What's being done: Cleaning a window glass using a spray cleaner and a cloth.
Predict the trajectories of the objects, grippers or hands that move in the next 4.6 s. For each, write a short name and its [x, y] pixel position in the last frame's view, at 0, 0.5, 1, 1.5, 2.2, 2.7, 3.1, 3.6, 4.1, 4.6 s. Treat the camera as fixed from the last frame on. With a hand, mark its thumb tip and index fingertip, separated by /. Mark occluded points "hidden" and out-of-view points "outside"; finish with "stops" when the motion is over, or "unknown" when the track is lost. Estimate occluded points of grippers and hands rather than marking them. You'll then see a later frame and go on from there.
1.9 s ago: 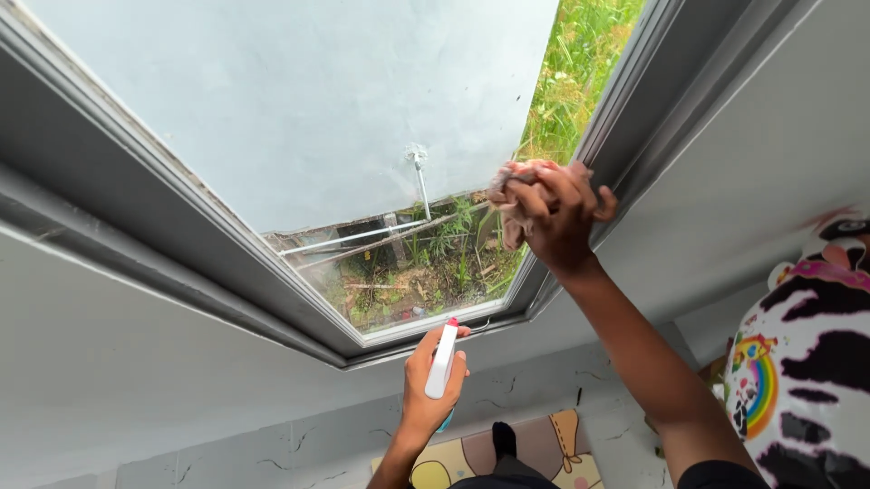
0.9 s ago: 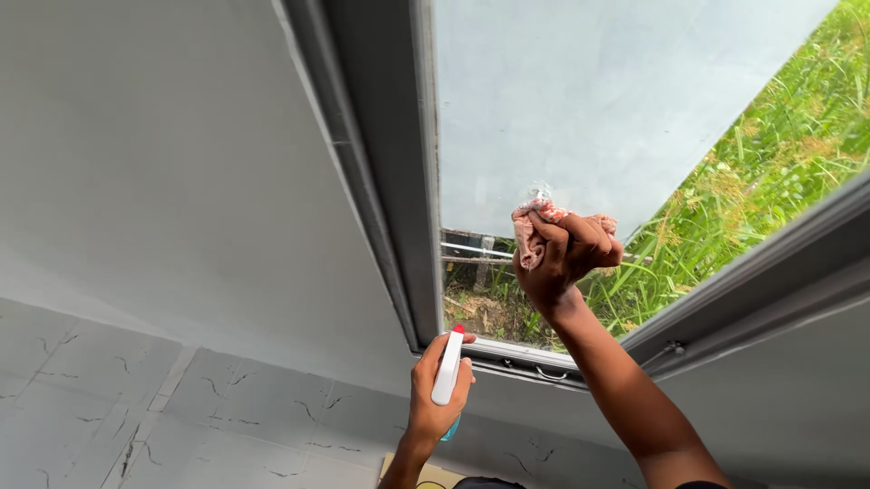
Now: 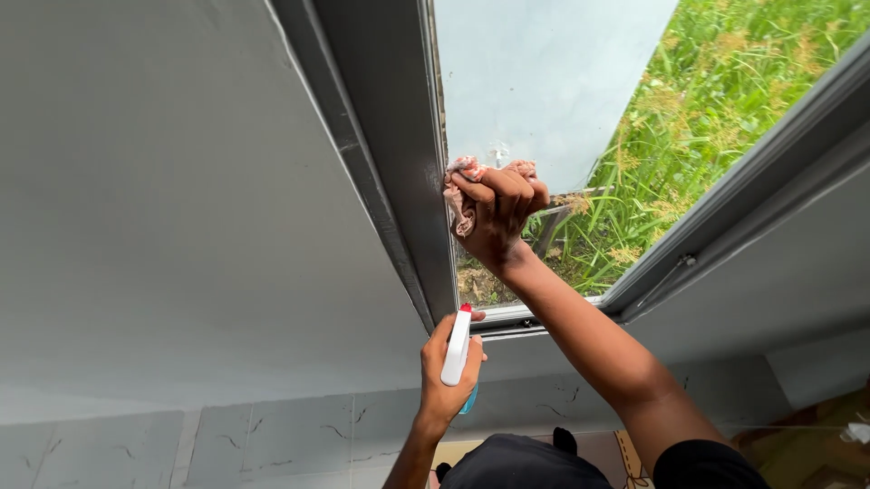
spray bottle with white head and red nozzle: [458, 353] [421, 365] [420, 377] [428, 373] [420, 378] [411, 383] [393, 392] [397, 384] [419, 371] [466, 351]
pink cleaning cloth: [478, 190] [466, 225] [465, 248] [459, 271] [451, 267] [462, 258] [453, 280] [474, 246] [474, 217] [505, 209]
left hand: [476, 337]/[478, 315] [441, 355]/[445, 332] [439, 366]/[447, 342] [446, 365]/[454, 342] [439, 370]/[444, 343] [429, 375]/[434, 350] [410, 382]/[415, 357] [414, 374]/[416, 350] [435, 361]/[436, 340] [482, 337]/[483, 317]
right hand: [450, 185]/[458, 177] [441, 219]/[446, 214] [452, 243]/[445, 226] [447, 255]/[446, 242] [445, 248]/[444, 235] [454, 242]/[448, 225] [448, 266]/[446, 253] [463, 229]/[475, 224] [436, 240]/[442, 212] [466, 216]/[463, 196]

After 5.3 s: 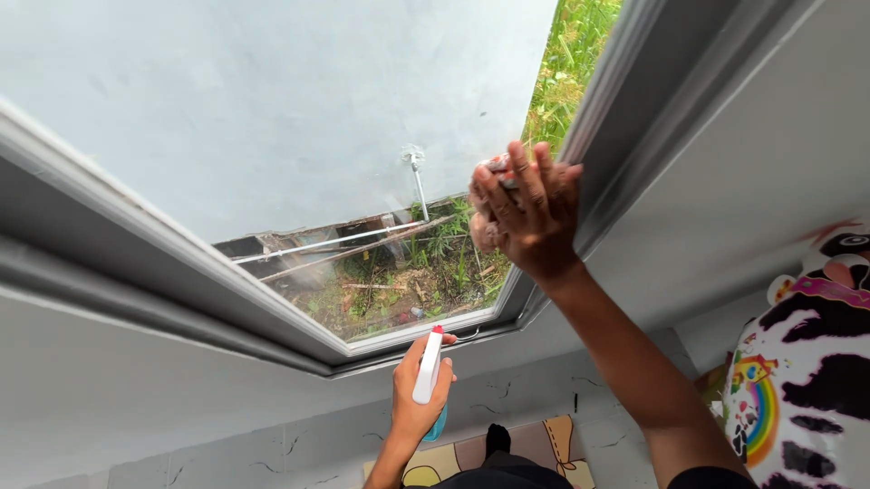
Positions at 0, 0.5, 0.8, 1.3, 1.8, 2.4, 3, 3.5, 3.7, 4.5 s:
spray bottle with white head and red nozzle: [428, 372] [441, 360] [434, 370] [422, 374] [417, 386] [414, 390] [340, 433] [287, 431] [292, 419] [254, 452]
pink cleaning cloth: [506, 200] [492, 213] [482, 232] [476, 259] [493, 251] [465, 247] [373, 287] [352, 308] [351, 315] [412, 299]
left hand: [447, 360]/[449, 337] [459, 345]/[457, 322] [449, 351]/[444, 328] [436, 357]/[427, 332] [429, 364]/[420, 340] [426, 369]/[416, 344] [351, 410]/[342, 386] [303, 410]/[299, 386] [309, 402]/[308, 376] [270, 431]/[269, 406]
right hand: [491, 196]/[480, 169] [470, 224]/[473, 189] [466, 239]/[463, 212] [456, 264]/[450, 251] [466, 258]/[469, 237] [435, 262]/[423, 240] [344, 297]/[335, 276] [321, 318]/[315, 304] [319, 321]/[305, 315] [388, 304]/[401, 285]

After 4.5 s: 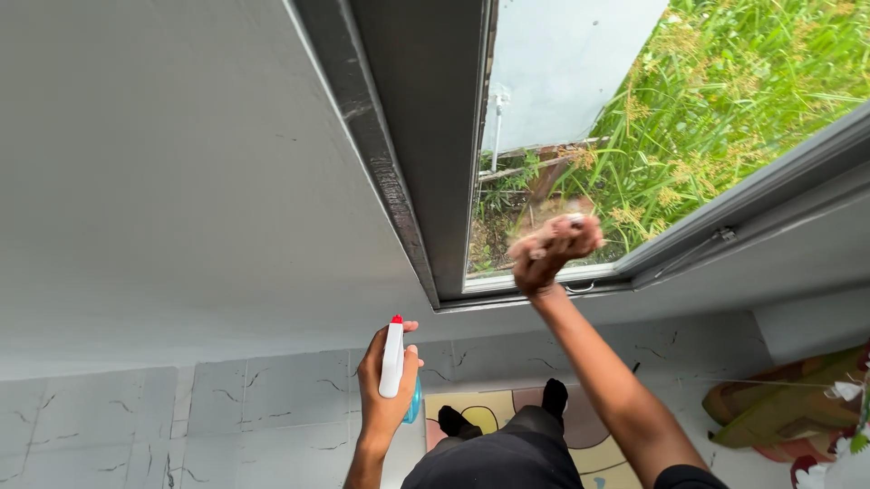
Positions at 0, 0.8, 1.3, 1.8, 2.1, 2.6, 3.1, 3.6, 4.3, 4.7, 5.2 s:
spray bottle with white head and red nozzle: [394, 365] [493, 327] [543, 315] [545, 316] [539, 321] [508, 335] [466, 348] [430, 351] [492, 319] [548, 302] [597, 294]
pink cleaning cloth: [555, 240] [558, 242] [636, 229] [629, 228] [627, 222] [634, 188] [544, 182] [515, 186] [625, 163] [776, 112] [769, 148]
left hand: [410, 349]/[408, 325] [512, 317]/[514, 292] [564, 303]/[565, 279] [563, 302]/[556, 276] [555, 305]/[549, 279] [524, 318]/[517, 291] [481, 330]/[471, 305] [448, 334]/[443, 307] [513, 309]/[517, 286] [568, 294]/[573, 270] [616, 279]/[612, 257]
right hand: [522, 243]/[549, 223] [551, 245]/[527, 249] [624, 241]/[614, 229] [604, 242]/[604, 225] [600, 233]/[600, 215] [589, 202]/[607, 168] [498, 201]/[509, 159] [481, 200]/[478, 169] [584, 178]/[587, 148] [697, 126]/[734, 101] [709, 137]/[743, 123]

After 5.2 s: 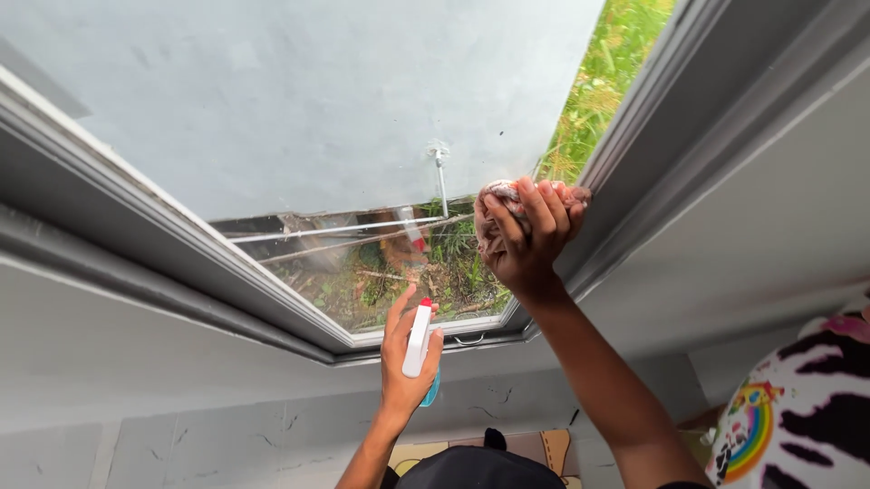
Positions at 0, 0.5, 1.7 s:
spray bottle with white head and red nozzle: [419, 346] [439, 335] [374, 373]
pink cleaning cloth: [519, 217] [513, 218] [446, 274]
left hand: [436, 331]/[434, 311] [456, 321]/[448, 302] [389, 357]/[381, 333]
right hand: [479, 206]/[488, 198] [468, 214]/[475, 208] [419, 288]/[414, 264]

